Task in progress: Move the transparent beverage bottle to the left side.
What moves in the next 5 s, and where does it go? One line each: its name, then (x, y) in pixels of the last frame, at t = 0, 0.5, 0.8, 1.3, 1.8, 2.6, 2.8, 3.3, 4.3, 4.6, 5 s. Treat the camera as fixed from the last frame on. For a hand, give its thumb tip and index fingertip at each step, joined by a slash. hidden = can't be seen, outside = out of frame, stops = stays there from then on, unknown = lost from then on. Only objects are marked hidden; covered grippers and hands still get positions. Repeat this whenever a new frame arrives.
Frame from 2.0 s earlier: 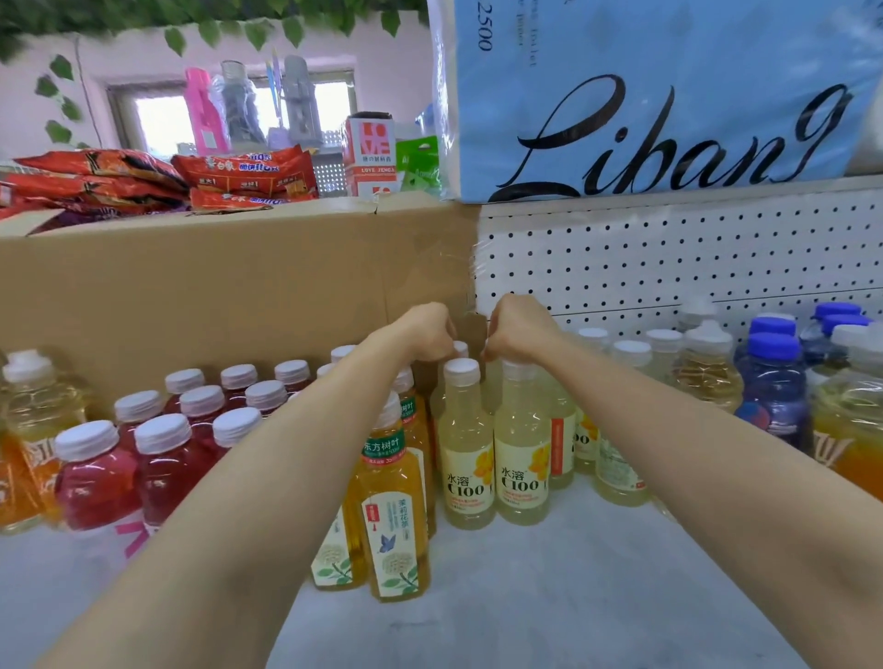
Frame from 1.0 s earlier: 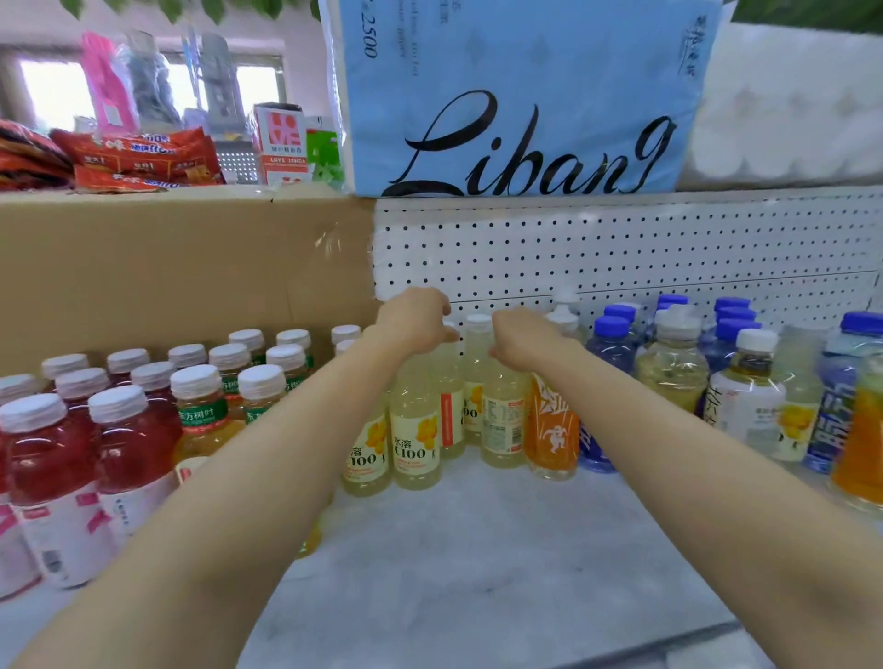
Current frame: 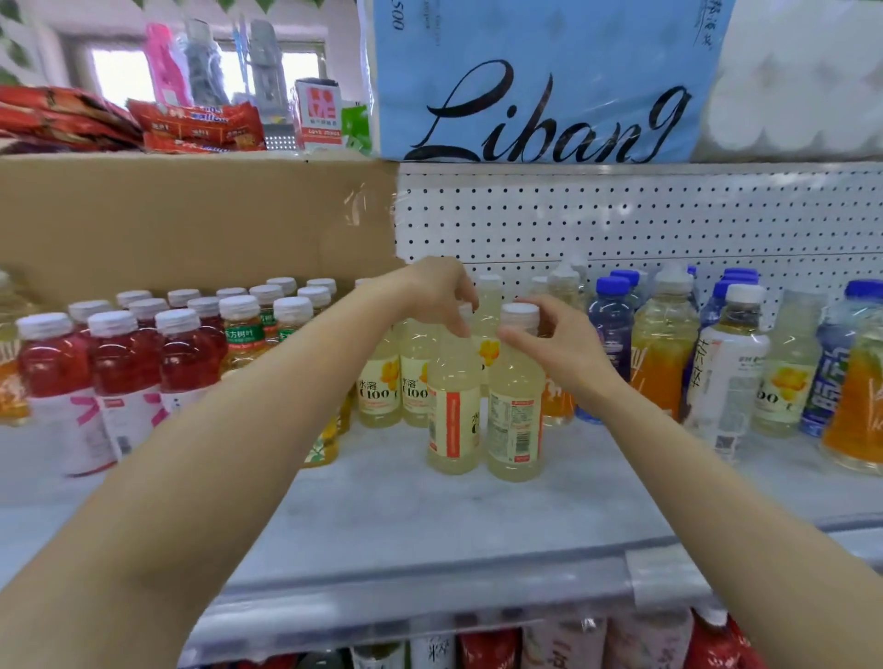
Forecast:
pale yellow C100 bottle: (516, 397) (497, 399) (480, 397) (455, 392) (433, 381) (424, 374) stops
pale yellow C100 bottle: (454, 397) (431, 399) (417, 397) (383, 393) (376, 383) (373, 364) stops
orange sports drink bottle: (559, 386) (559, 386) (559, 386) (559, 386) (559, 386) (559, 386) (559, 386) (580, 354) (548, 398) (459, 432) outside
orange sports drink bottle: (664, 349) (664, 349) (664, 349) (664, 349) (664, 349) (664, 349) (664, 349) (651, 361) (591, 380) (523, 405) (260, 488)
left hand: (469, 328)/(477, 300) (448, 385)/(445, 352) (437, 384)/(423, 339) (389, 374)/(391, 297) (370, 364)/(381, 292) (466, 277)/(462, 247) (524, 274)/(508, 253) (593, 345)/(558, 297) (558, 415)/(516, 379) (499, 422)/(442, 380) (152, 529)/(127, 480)
right hand: (497, 330)/(507, 304) (471, 449)/(499, 394) (453, 453)/(486, 398) (437, 448)/(454, 391) (415, 439)/(443, 390) (502, 411)/(520, 376) (543, 378)/(554, 341) (644, 336)/(655, 302) (588, 336)/(625, 310) (532, 340)/(536, 324) (228, 398)/(254, 386)

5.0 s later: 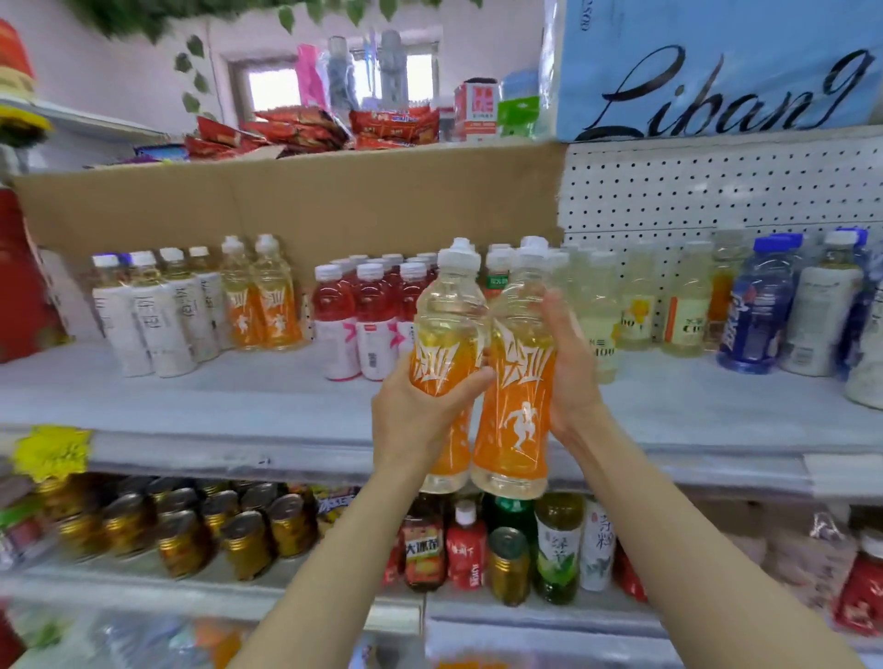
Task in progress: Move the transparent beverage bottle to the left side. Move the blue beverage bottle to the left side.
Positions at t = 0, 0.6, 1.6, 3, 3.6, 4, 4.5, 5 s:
orange sports drink bottle: (448, 367) (202, 342) (183, 315) (194, 298) (176, 301) hidden hidden hidden
orange sports drink bottle: (519, 370) (298, 337) (247, 323) (275, 306) (272, 311) (272, 311) hidden hidden
left hand: (491, 369)/(451, 351) (246, 332)/(225, 325) (227, 354)/(195, 330) (246, 334)/(214, 317) (322, 383)/(337, 367) (536, 423)/(542, 403) (684, 393)/(676, 375) (680, 261)/(656, 240)
right hand: (539, 292)/(519, 299) (282, 268)/(294, 279) (213, 345)/(244, 323) (260, 340)/(290, 330) (355, 375)/(374, 368) (561, 437)/(581, 426) (737, 421)/(755, 409) (721, 333)/(726, 327)

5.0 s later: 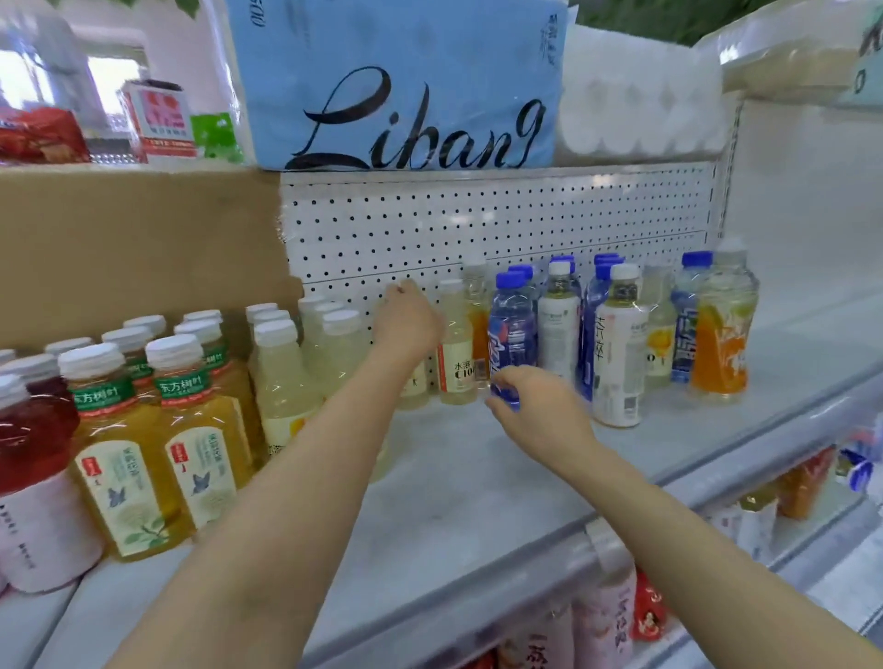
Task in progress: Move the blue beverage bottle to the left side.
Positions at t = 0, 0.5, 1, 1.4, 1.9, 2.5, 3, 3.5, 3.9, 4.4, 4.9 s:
pale yellow C100 bottle: (413, 361) (405, 361) (423, 373) (365, 437) (304, 460) (291, 437) stops
pale yellow C100 bottle: (455, 345) (455, 345) (451, 349) (450, 387) (388, 432) (362, 417) stops
white-label tea bottle: (620, 348) (620, 348) (620, 348) (620, 348) (620, 348) (620, 348) (620, 348) (620, 346) (599, 354) (525, 385) (512, 385)
white-label tea bottle: (559, 327) (559, 327) (559, 327) (559, 327) (559, 327) (559, 327) (559, 327) (559, 327) (559, 327) (563, 343) (546, 341)
left hand: (434, 307)/(408, 284) (390, 302)/(381, 302) (415, 272)/(407, 284) (356, 316)/(351, 332) (340, 401)/(252, 362) (324, 448)/(256, 429) (445, 413)/(403, 371) (635, 357)/(588, 348) (635, 359)/(583, 341) (557, 384)/(526, 356) (524, 380)/(496, 364)
right hand: (487, 390)/(491, 379) (451, 334)/(456, 295) (432, 300)/(441, 281) (438, 302)/(442, 290) (354, 360)/(381, 331) (339, 451)/(374, 416) (486, 435)/(506, 394) (650, 403)/(657, 371) (636, 390)/(634, 362) (561, 291)/(568, 257) (552, 283)/(557, 256)

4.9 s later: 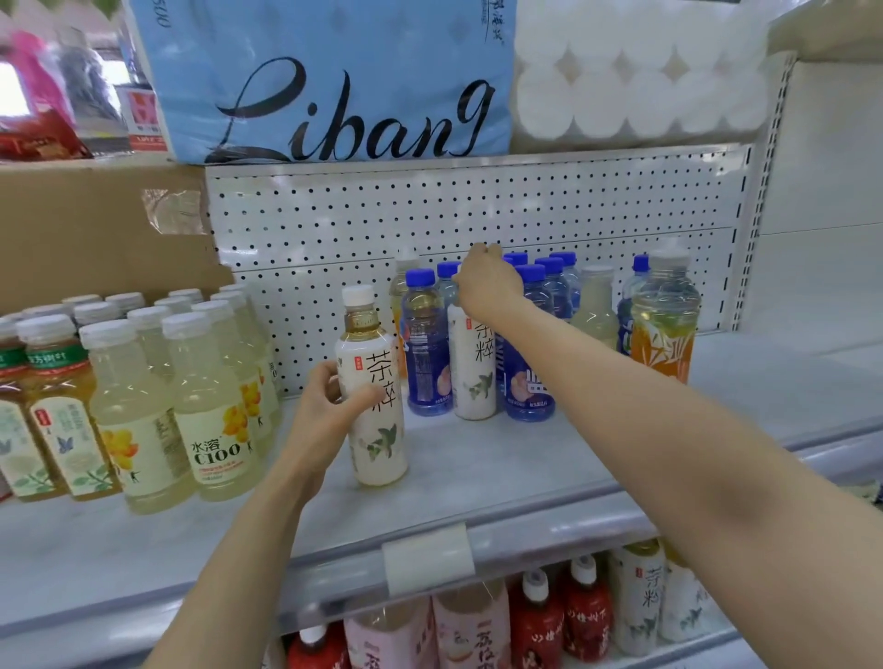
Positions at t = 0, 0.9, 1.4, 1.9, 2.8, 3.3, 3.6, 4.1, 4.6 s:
white-label tea bottle: (371, 389) (267, 399) outside hidden outside outside outside outside outside
white-label tea bottle: (473, 345) (387, 368) outside outside outside outside outside outside outside
left hand: (382, 386)/(362, 365) (287, 377)/(281, 382) outside outside outside outside outside outside outside
right hand: (468, 284)/(481, 254) (360, 366)/(407, 310) outside outside outside outside outside outside outside

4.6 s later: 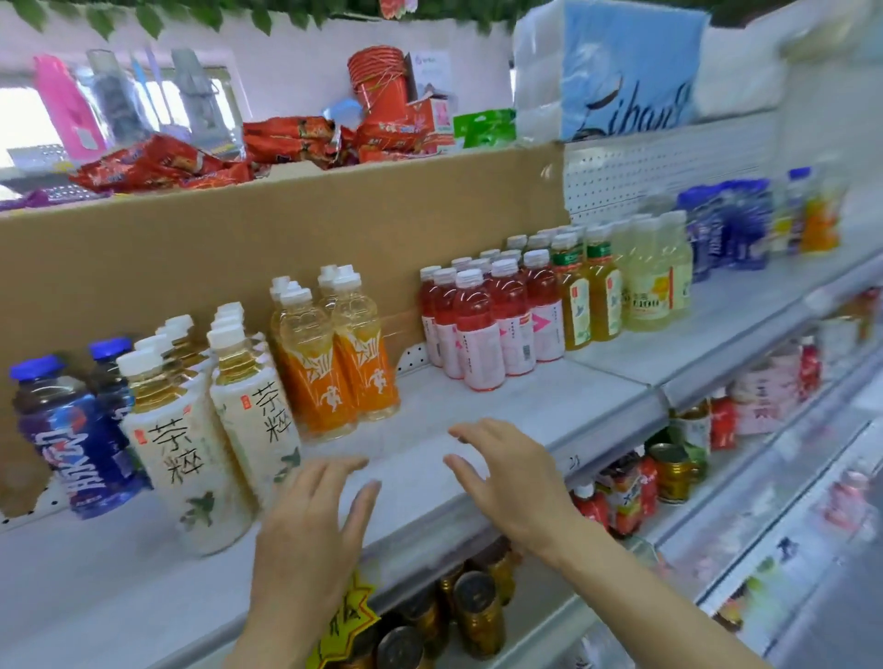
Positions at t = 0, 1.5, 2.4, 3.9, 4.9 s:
blue drink bottle: (694, 234) (694, 234) (684, 242) (763, 247) (546, 331)
blue drink bottle: (750, 230) (750, 230) (755, 226) (791, 236) (567, 304)
left hand: (373, 488)/(365, 465) (832, 274)/(815, 265) (707, 260)/(677, 252) (794, 248)/(738, 247) (572, 327)/(517, 340)
right hand: (446, 453)/(448, 434) outside (777, 253)/(774, 236) (819, 256)/(830, 218) (606, 334)/(603, 283)

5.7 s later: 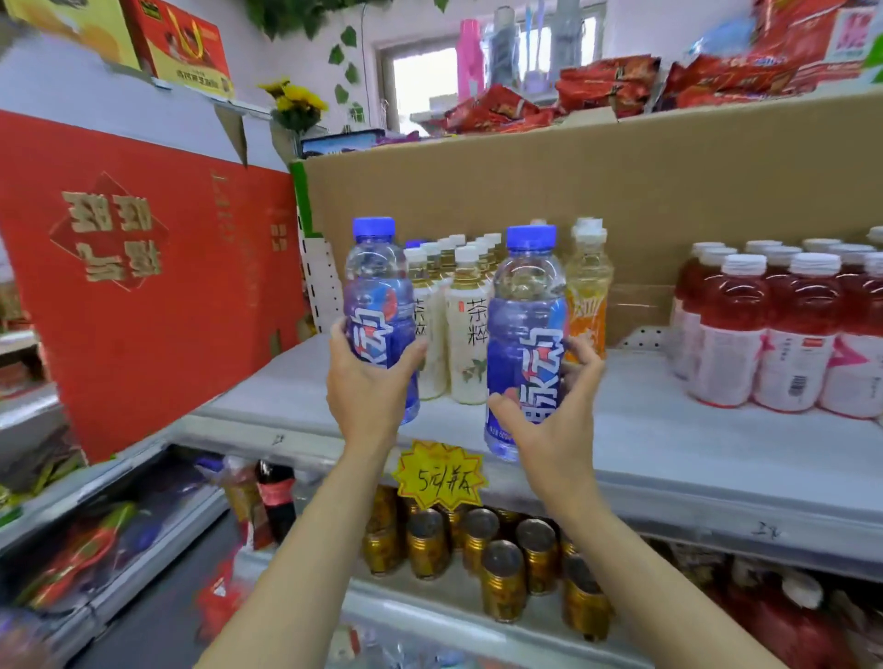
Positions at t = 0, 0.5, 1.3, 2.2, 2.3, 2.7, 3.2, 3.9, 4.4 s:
blue drink bottle: (379, 320) (336, 339) (315, 330) (326, 321) (334, 317) (358, 306) (348, 301) (330, 305) hidden
blue drink bottle: (526, 342) (478, 350) (367, 337) (368, 327) (378, 321) (398, 306) (368, 303) (365, 304) hidden
left hand: (423, 337)/(353, 316) (369, 359)/(329, 334) (348, 375)/(324, 325) (353, 358)/(331, 310) (361, 351)/(339, 306) (381, 342)/(358, 297) (368, 320)/(347, 291) (524, 421)/(529, 385) outside
right hand: (492, 395)/(555, 340) (440, 400)/(491, 342) (331, 373)/(389, 332) (355, 285)/(368, 258) (364, 281)/(379, 255) (392, 272)/(398, 254) (357, 248)/(366, 243) (604, 455)/(623, 422) outside

